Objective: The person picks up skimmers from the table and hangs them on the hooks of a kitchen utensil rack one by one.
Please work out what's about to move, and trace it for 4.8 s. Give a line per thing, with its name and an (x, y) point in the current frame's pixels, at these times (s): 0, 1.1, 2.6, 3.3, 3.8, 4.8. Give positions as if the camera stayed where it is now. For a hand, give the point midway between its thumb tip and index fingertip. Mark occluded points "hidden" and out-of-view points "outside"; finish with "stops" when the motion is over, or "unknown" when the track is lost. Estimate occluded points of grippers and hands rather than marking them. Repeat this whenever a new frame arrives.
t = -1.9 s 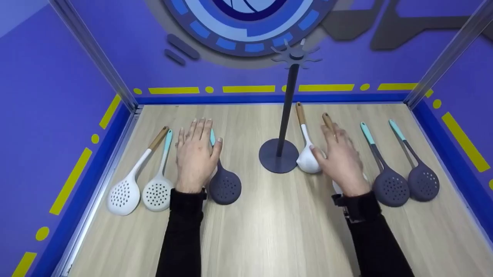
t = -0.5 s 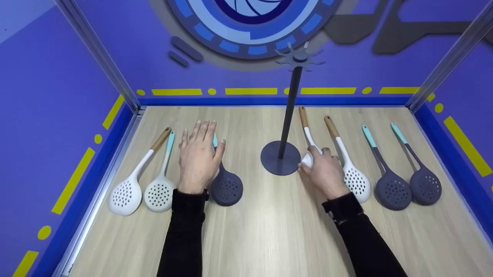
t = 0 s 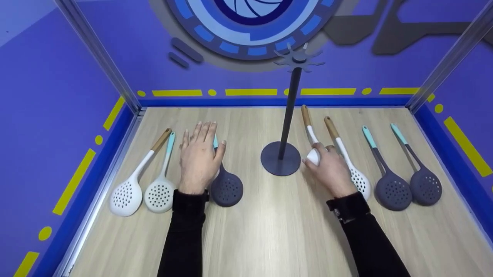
white ladle with wooden handle: (313, 138) (323, 121) (332, 106) (343, 99) (348, 97) (342, 100)
left hand: (222, 135) (223, 135) (224, 136) (225, 136) (235, 136) (282, 131)
right hand: (311, 155) (324, 144) (341, 136) (355, 134) (360, 134) (358, 138)

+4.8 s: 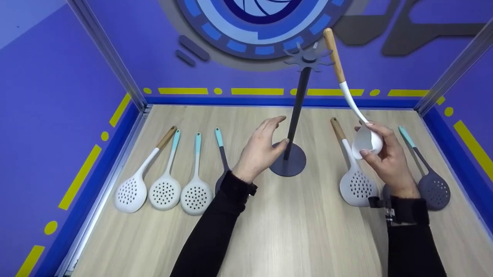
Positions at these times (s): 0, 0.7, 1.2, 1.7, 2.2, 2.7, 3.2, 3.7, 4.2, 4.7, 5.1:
white ladle with wooden handle: (350, 101) (355, 101) (357, 103) (351, 103) (352, 102) (351, 103) (350, 103) (345, 103) (332, 105) stops
left hand: (288, 131) (300, 122) stops
right hand: (366, 140) (372, 141) (373, 142) (373, 141) (374, 140) (376, 140) (373, 141) (361, 145) (349, 146) (347, 139) (351, 136)

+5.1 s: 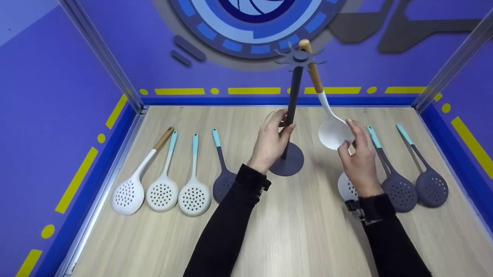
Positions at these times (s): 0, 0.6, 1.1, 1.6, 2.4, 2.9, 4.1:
white ladle with wooden handle: (324, 102) (314, 104) (299, 104) stops
white skimmer with wooden handle: (345, 176) (345, 176) (345, 176) (345, 176) (345, 176) (345, 176) (351, 154)
right hand: (348, 134) (332, 139) (327, 140) (336, 140) (346, 143) (346, 148) (335, 152)

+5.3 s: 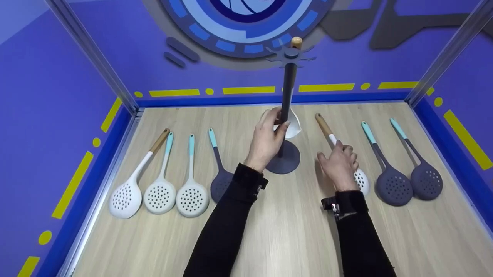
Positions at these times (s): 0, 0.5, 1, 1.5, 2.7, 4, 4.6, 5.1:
white skimmer with wooden handle: (337, 148) (331, 149) (328, 149) (330, 148) (340, 133) (344, 124) (344, 118) (341, 113)
right hand: (331, 150) (330, 152) (331, 153) (331, 150) (343, 134) (347, 126) (346, 121) (344, 117)

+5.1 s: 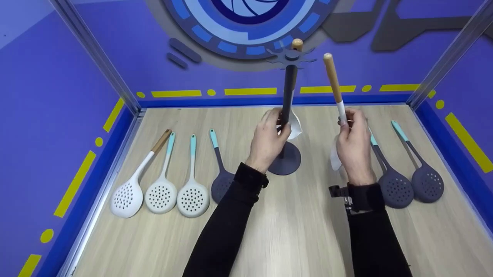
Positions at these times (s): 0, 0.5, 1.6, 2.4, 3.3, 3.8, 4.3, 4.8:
white skimmer with wooden handle: (342, 115) (340, 112) (339, 103) (338, 99) (334, 102) (333, 104) (329, 105) (323, 106)
right hand: (345, 119) (342, 117) (342, 108) (340, 103) (337, 105) (334, 107) (331, 108) (326, 111)

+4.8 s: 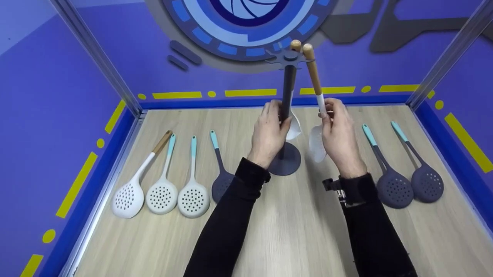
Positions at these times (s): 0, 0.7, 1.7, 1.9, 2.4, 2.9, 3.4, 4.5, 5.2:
white skimmer with wooden handle: (322, 107) (316, 107) (308, 106) stops
right hand: (325, 111) (319, 113) (315, 114) (314, 114) (315, 117) (321, 119) (327, 123) (343, 130) (350, 136)

